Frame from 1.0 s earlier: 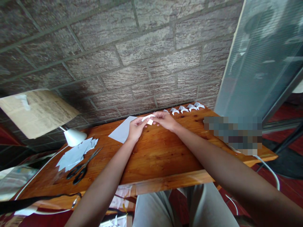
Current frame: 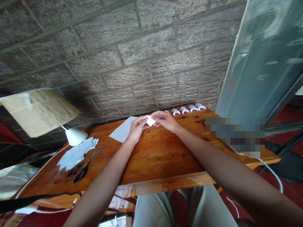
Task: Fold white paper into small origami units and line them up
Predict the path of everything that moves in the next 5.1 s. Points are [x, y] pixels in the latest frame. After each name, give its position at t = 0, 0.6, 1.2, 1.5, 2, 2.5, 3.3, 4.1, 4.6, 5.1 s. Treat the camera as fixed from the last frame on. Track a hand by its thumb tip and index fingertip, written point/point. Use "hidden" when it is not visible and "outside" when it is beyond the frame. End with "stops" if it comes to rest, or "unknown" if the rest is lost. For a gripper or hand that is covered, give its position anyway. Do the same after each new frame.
left hand: [148, 118]/[149, 117] [148, 118]/[149, 119] [150, 119]/[149, 116] [148, 120]/[146, 115] [148, 119]/[147, 118] [148, 120]/[148, 119] [149, 121]/[147, 117] [149, 120]/[148, 117] [151, 124]/[150, 118] [147, 120]/[146, 117]
right hand: [151, 117]/[151, 117] [150, 119]/[150, 118] [152, 120]/[150, 119] [150, 121]/[150, 117] [150, 120]/[151, 117] [150, 122]/[149, 122] [149, 120]/[152, 117] [149, 121]/[154, 117] [149, 120]/[155, 117] [152, 127]/[147, 123]

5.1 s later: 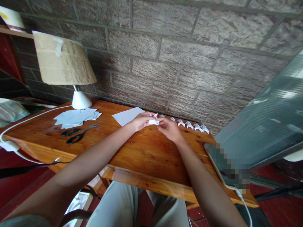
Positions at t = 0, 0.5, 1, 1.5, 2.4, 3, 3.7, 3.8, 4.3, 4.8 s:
left hand: [156, 118]/[156, 115] [157, 118]/[156, 114] [160, 120]/[159, 116] [160, 121]/[158, 115] [159, 118]/[159, 116] [157, 112]/[158, 116] [159, 119]/[159, 117] [160, 120]/[160, 118] [161, 121]/[160, 118] [160, 116]/[159, 116]
right hand: [158, 127]/[155, 122] [160, 121]/[159, 119] [161, 118]/[161, 117] [159, 120]/[159, 118] [162, 117]/[160, 120] [161, 118]/[160, 120] [162, 117]/[163, 114] [160, 120]/[160, 117] [160, 121]/[159, 122] [159, 122]/[158, 123]

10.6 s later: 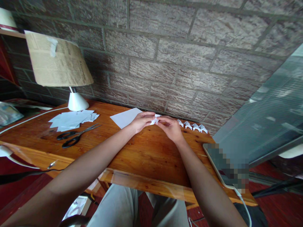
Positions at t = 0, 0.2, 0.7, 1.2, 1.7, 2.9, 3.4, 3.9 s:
right hand: [157, 122]/[155, 119] [158, 119]/[157, 118] [160, 118]/[159, 117] [161, 117]/[160, 116] [159, 117]/[159, 117] [160, 117]/[158, 117] [159, 118]/[160, 114] [159, 119]/[158, 120]

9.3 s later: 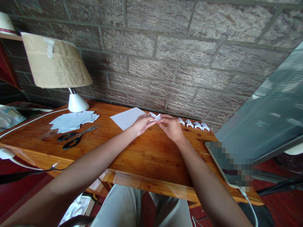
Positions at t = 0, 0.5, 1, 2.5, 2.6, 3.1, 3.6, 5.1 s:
left hand: [156, 118]/[153, 115] [158, 117]/[155, 111] [158, 118]/[157, 115] [159, 119]/[158, 115] [159, 120]/[158, 115] [160, 120]/[158, 116] [160, 120]/[159, 116] [160, 119]/[159, 118]
right hand: [159, 122]/[156, 122] [159, 117]/[160, 115] [158, 120]/[159, 118] [161, 117]/[160, 116] [161, 117]/[160, 116] [161, 118]/[160, 117] [161, 118]/[159, 118] [161, 116]/[160, 118]

